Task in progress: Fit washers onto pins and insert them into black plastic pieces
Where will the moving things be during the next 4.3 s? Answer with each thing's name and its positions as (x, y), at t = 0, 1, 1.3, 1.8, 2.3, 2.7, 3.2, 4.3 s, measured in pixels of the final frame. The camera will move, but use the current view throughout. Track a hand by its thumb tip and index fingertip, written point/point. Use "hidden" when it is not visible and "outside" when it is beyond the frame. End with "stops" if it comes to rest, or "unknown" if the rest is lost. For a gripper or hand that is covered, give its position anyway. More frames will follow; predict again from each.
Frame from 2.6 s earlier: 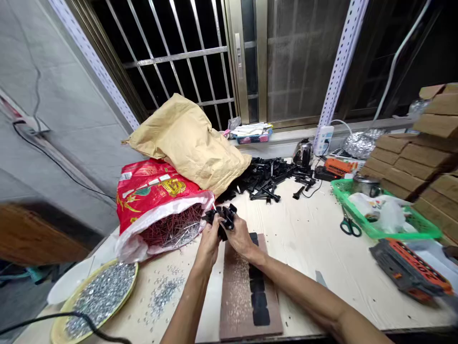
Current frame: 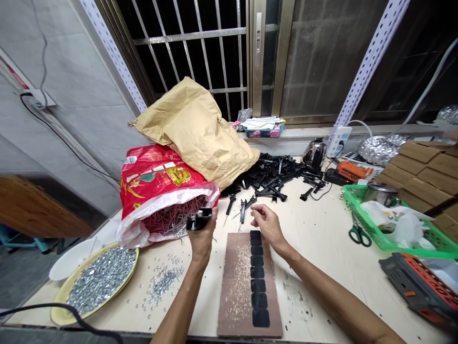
black plastic piece with metal pin: (195, 224) (200, 208) (196, 206) (214, 200) (259, 232) (274, 228) (282, 251) (259, 255)
black plastic piece with metal pin: (205, 215) (207, 204) (201, 201) (221, 206) (252, 236) (243, 209) (238, 228) (238, 228)
left hand: (215, 208)/(211, 215) (219, 198)/(213, 207) (215, 195)/(211, 205) (227, 195)/(227, 199) (256, 232)/(265, 218) (245, 207)/(243, 199) (159, 264)/(164, 262) (218, 245)/(216, 245)
right hand: (253, 210)/(251, 210) (258, 212)/(254, 213) (263, 218)/(259, 219) (261, 213)/(257, 214) (251, 210)/(248, 211) (266, 209)/(266, 210) (270, 232)/(272, 229) (235, 252)/(223, 244)

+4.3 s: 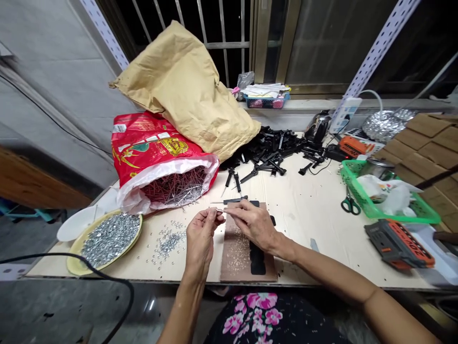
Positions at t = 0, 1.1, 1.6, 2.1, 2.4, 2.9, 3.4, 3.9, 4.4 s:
black plastic piece with metal pin: (258, 219) (268, 217) (267, 219) (271, 218) (273, 218) (287, 204) (288, 212) (284, 228) (298, 211)
left hand: (218, 210)/(216, 211) (230, 212)/(228, 210) (231, 212)/(230, 209) (238, 212)/(237, 209) (243, 212)/(242, 209) (239, 215)/(238, 212) (238, 215)/(238, 213) stops
right hand: (235, 217)/(224, 210) (241, 214)/(242, 214) (241, 214)/(241, 213) (246, 214)/(244, 213) (250, 213)/(249, 214) (265, 202)/(265, 202) (265, 224)/(267, 229) (262, 239)/(263, 239) (268, 207)/(267, 207)

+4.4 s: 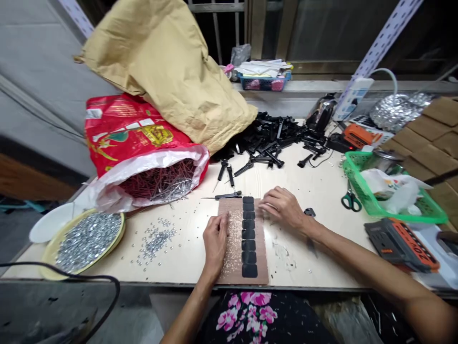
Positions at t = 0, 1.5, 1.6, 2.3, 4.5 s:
black plastic piece with metal pin: (228, 196) (238, 227) (240, 227) (251, 227) (271, 221)
left hand: (227, 219)/(231, 214) (198, 226)/(197, 224) (200, 227)/(198, 224) (214, 223)/(212, 217) unknown
right hand: (262, 207)/(261, 205) (219, 227)/(214, 225) (220, 227)/(215, 225) (229, 224)/(229, 221) (243, 213)/(240, 216)

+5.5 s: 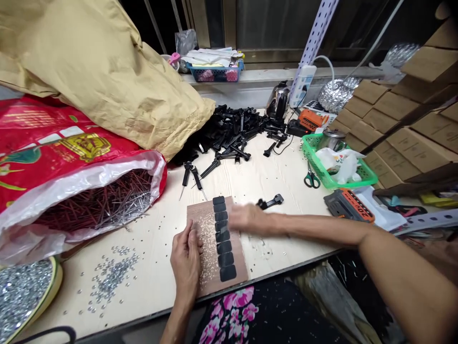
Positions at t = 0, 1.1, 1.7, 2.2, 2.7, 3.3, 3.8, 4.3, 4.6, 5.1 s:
black plastic piece with metal pin: (250, 212) (279, 207) (293, 210) stops
black plastic piece with metal pin: (197, 178) (197, 178) (203, 177) (212, 195) (210, 234) (207, 242) (217, 235) (224, 231) (226, 231) (228, 232)
left hand: (194, 232)/(191, 220) (192, 232)/(190, 221) (103, 299)/(110, 285) (129, 289)/(137, 279) (127, 292)/(138, 284) (151, 255)/(154, 250) (163, 246)/(166, 237) (178, 238)/(180, 233) (181, 238)/(184, 232) (187, 237)/(190, 230)
right hand: (232, 223)/(236, 228) (252, 215)/(252, 214) (197, 191)/(197, 194) (197, 202)/(191, 196) (190, 241)/(186, 242) (177, 252)/(164, 249) (188, 242)/(181, 238) (195, 236)/(198, 234) (196, 236)/(201, 234) (202, 232)/(204, 232)

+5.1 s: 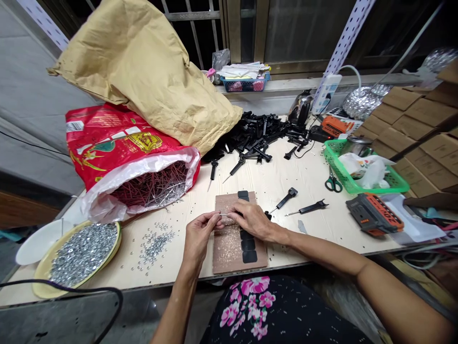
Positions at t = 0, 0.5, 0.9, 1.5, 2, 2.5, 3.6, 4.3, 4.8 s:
black plastic piece with metal pin: (254, 215) (273, 219) (276, 224) (294, 203) hidden hidden (301, 192) stops
black plastic piece with metal pin: (238, 166) (238, 166) (238, 166) (238, 166) (239, 168) (248, 174) (233, 225) (244, 222) (249, 218)
left hand: (219, 216)/(220, 213) (226, 216)/(222, 208) (225, 216)/(221, 208) (223, 217)/(220, 210) (202, 240)/(202, 231) (161, 269)/(164, 266) (193, 228)/(193, 226) (207, 222)/(206, 218) (212, 219)/(211, 218)
right hand: (231, 214)/(231, 215) (256, 219)/(257, 223) (255, 217)/(256, 223) (272, 210)/(271, 210) (230, 176)/(229, 178) (236, 176)/(232, 174) (217, 228)/(206, 224) (223, 222)/(220, 221) (224, 220)/(227, 220)

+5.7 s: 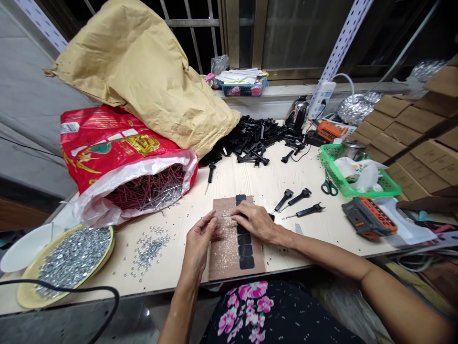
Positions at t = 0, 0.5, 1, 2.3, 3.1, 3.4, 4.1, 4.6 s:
black plastic piece with metal pin: (257, 218) (273, 225) (275, 214) hidden (312, 199) stops
black plastic piece with metal pin: (211, 173) (211, 173) (211, 173) (228, 177) (233, 219) (240, 217) (246, 219) (248, 215)
left hand: (217, 220)/(215, 213) (221, 222)/(213, 213) (222, 223)/(214, 214) (158, 246)/(162, 238) (187, 223)/(188, 221) (196, 219)/(194, 217) (207, 219)/(207, 217) (214, 217)/(212, 216)
right hand: (236, 218)/(233, 216) (255, 227)/(255, 232) (255, 217)/(258, 227) (216, 182)/(215, 184) (210, 223)/(201, 220) (216, 220)/(207, 217) (221, 220)/(220, 218) (223, 217)/(227, 218)

